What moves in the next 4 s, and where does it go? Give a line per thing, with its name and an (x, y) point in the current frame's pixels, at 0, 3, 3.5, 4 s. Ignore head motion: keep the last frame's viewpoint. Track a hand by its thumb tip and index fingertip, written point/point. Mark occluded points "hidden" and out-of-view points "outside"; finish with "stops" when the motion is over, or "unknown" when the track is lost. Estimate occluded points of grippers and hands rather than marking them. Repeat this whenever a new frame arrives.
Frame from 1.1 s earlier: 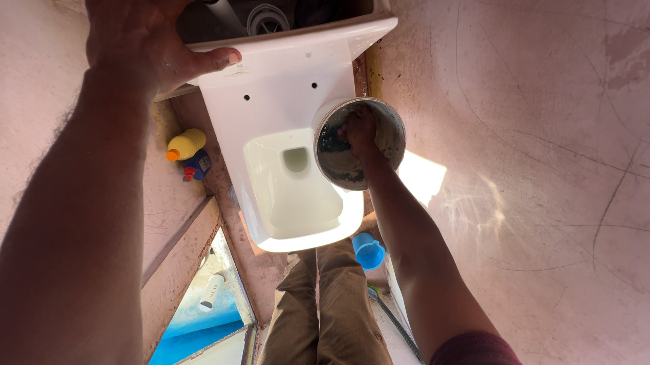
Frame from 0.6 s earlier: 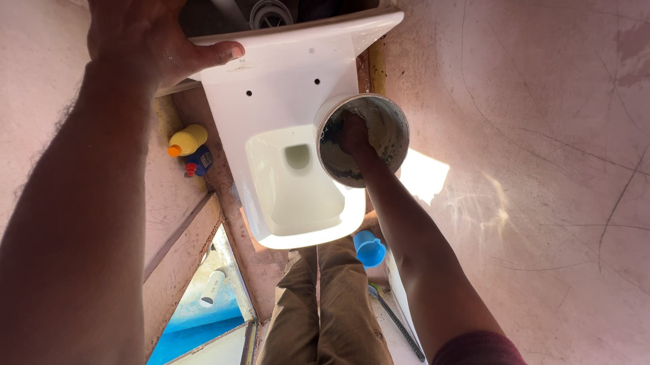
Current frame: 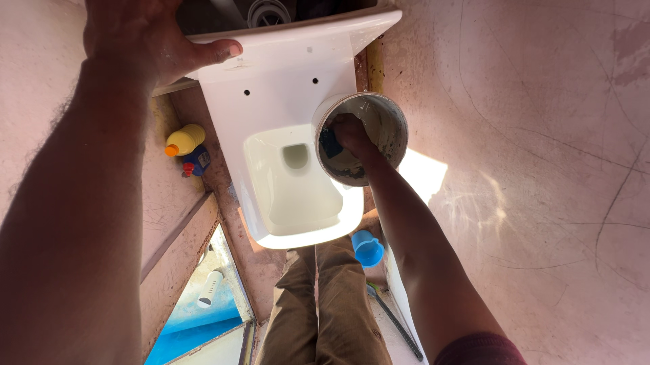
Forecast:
green scouring pad: (331, 143) (383, 150) (378, 156) (352, 144)
left hand: (237, 59)/outside (237, 70)/(203, 2) unknown
right hand: (329, 121)/(329, 127) (381, 150)/(376, 124) (399, 129)/(377, 154) (349, 133)/(351, 120)

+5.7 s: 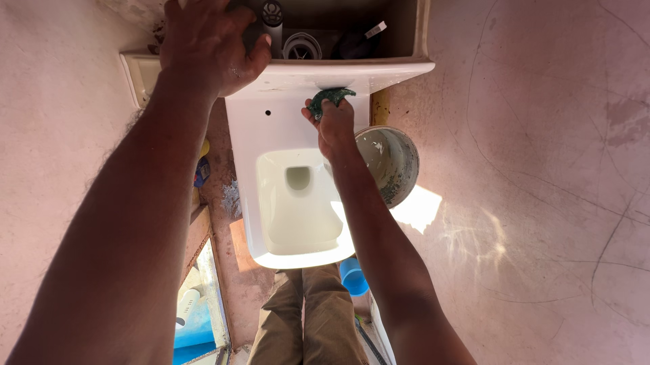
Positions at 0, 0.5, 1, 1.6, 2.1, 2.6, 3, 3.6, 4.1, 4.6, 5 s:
green scouring pad: (329, 99) (367, 131) (374, 139) (372, 161) (354, 175) (333, 98) (273, 94) (401, 83) (315, 69) (261, 58) (422, 68)
left hand: (263, 39)/(243, 22) (263, 40)/(241, 25) (270, 38)/(245, 25) (270, 43)/(258, 23) (273, 42)/(254, 29) (259, 39)/(247, 34) (253, 33)/(249, 28) (249, 35)/(244, 26) (251, 14)/(248, 3) (257, 14)/(249, 10) (256, 9)/(246, 12)
right hand: (325, 101)/(320, 95) (360, 138)/(363, 121) (370, 151)/(370, 146) (374, 158)/(372, 153) (356, 170)/(353, 165) (336, 90)/(344, 86) (275, 101)/(277, 94) (397, 77)/(409, 63) (317, 71)/(315, 58) (269, 72)/(267, 56) (422, 67)/(422, 54)

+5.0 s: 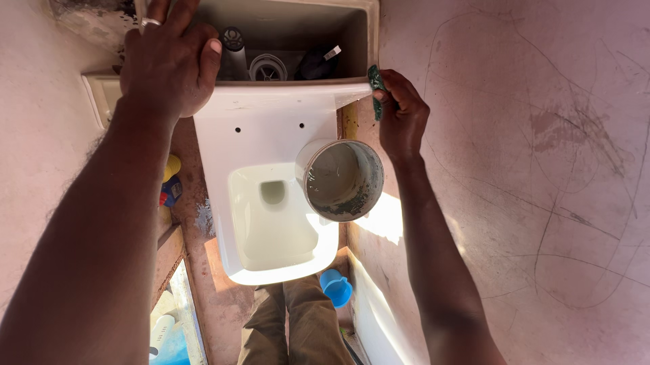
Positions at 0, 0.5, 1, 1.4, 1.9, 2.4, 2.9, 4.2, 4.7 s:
green scouring pad: (376, 89) (280, 92) (312, 97) (193, 102) (203, 97) (195, 94) (187, 92) (180, 96) (168, 57)
left hand: (213, 43)/(204, 44) (189, 39)/(184, 1) (167, 36)/(162, 1) (114, 69)/(135, 37) (209, 108)/(197, 78) (273, 104)/(263, 85) (191, 99)/(185, 82) (171, 105)/(170, 83) (163, 65)/(160, 37)
right hand: (376, 89)/(375, 77) (281, 97)/(278, 91) (307, 102)/(305, 89) (200, 115)/(195, 102) (310, 64)/(319, 40) (305, 64)/(319, 21) (315, 60)/(322, 15) (300, 49)/(305, 14) (301, 48)/(302, 22)

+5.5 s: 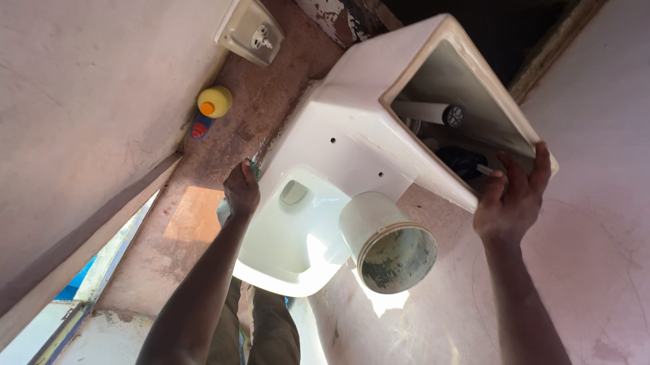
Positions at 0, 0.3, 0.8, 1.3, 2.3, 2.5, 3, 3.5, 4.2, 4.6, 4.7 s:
green scouring pad: (253, 169) (327, 228) (380, 241) (416, 250) (338, 153) (315, 163) (330, 145) (307, 163) (338, 210) (310, 170) (331, 161)
left hand: (247, 160)/(254, 167) (332, 232)/(337, 214) (387, 236)/(386, 222) (407, 264)/(409, 257) (344, 167)/(333, 139) (320, 174)/(313, 146) (331, 158)/(324, 129) (304, 174)/(301, 145) (329, 214)/(346, 198) (314, 177)/(313, 180) (329, 157)/(333, 161)
right hand: (500, 171)/(501, 157) (504, 184)/(506, 169) (498, 181)/(497, 172) (501, 180)/(502, 172) (504, 186)/(499, 170) (500, 186)/(495, 171) stops

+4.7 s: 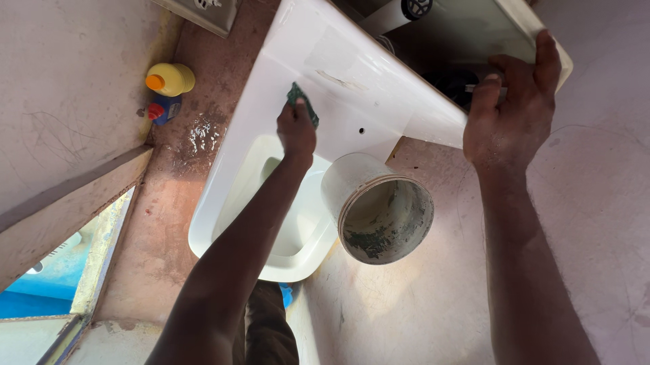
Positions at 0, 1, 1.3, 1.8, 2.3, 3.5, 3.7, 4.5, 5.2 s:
green scouring pad: (303, 104) (361, 108) (397, 123) (383, 105) (383, 100) (385, 100) (398, 102) (381, 101) (381, 101)
left hand: (298, 99)/(307, 105) (361, 120)/(350, 88) (396, 134)/(379, 106) (407, 123)/(362, 104) (416, 120)/(359, 104) (408, 116)/(356, 98) (417, 117)/(363, 98) (398, 115)/(355, 100) (401, 118)/(353, 98)
right hand: (500, 88)/(493, 71) (491, 89)/(489, 71) (489, 83)/(484, 72) (486, 73)/(485, 64) (483, 69)/(482, 58) (490, 67)/(489, 55) (490, 65)/(492, 55) (498, 68)/(496, 54) (497, 64)/(498, 53)

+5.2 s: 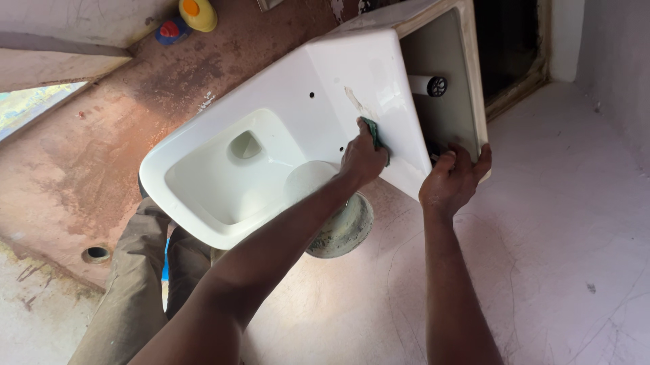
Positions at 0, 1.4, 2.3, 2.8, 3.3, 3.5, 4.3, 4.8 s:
green scouring pad: (373, 133) (378, 127) (386, 131) (376, 130) (383, 124) (376, 129) (347, 147) hidden
left hand: (380, 152)/(354, 119) (386, 152)/(358, 114) (391, 155)/(365, 117) (383, 149)/(357, 114) (384, 152)/(365, 112) (376, 153)/(361, 113) (364, 150)/(345, 152) (340, 223)/(336, 218)

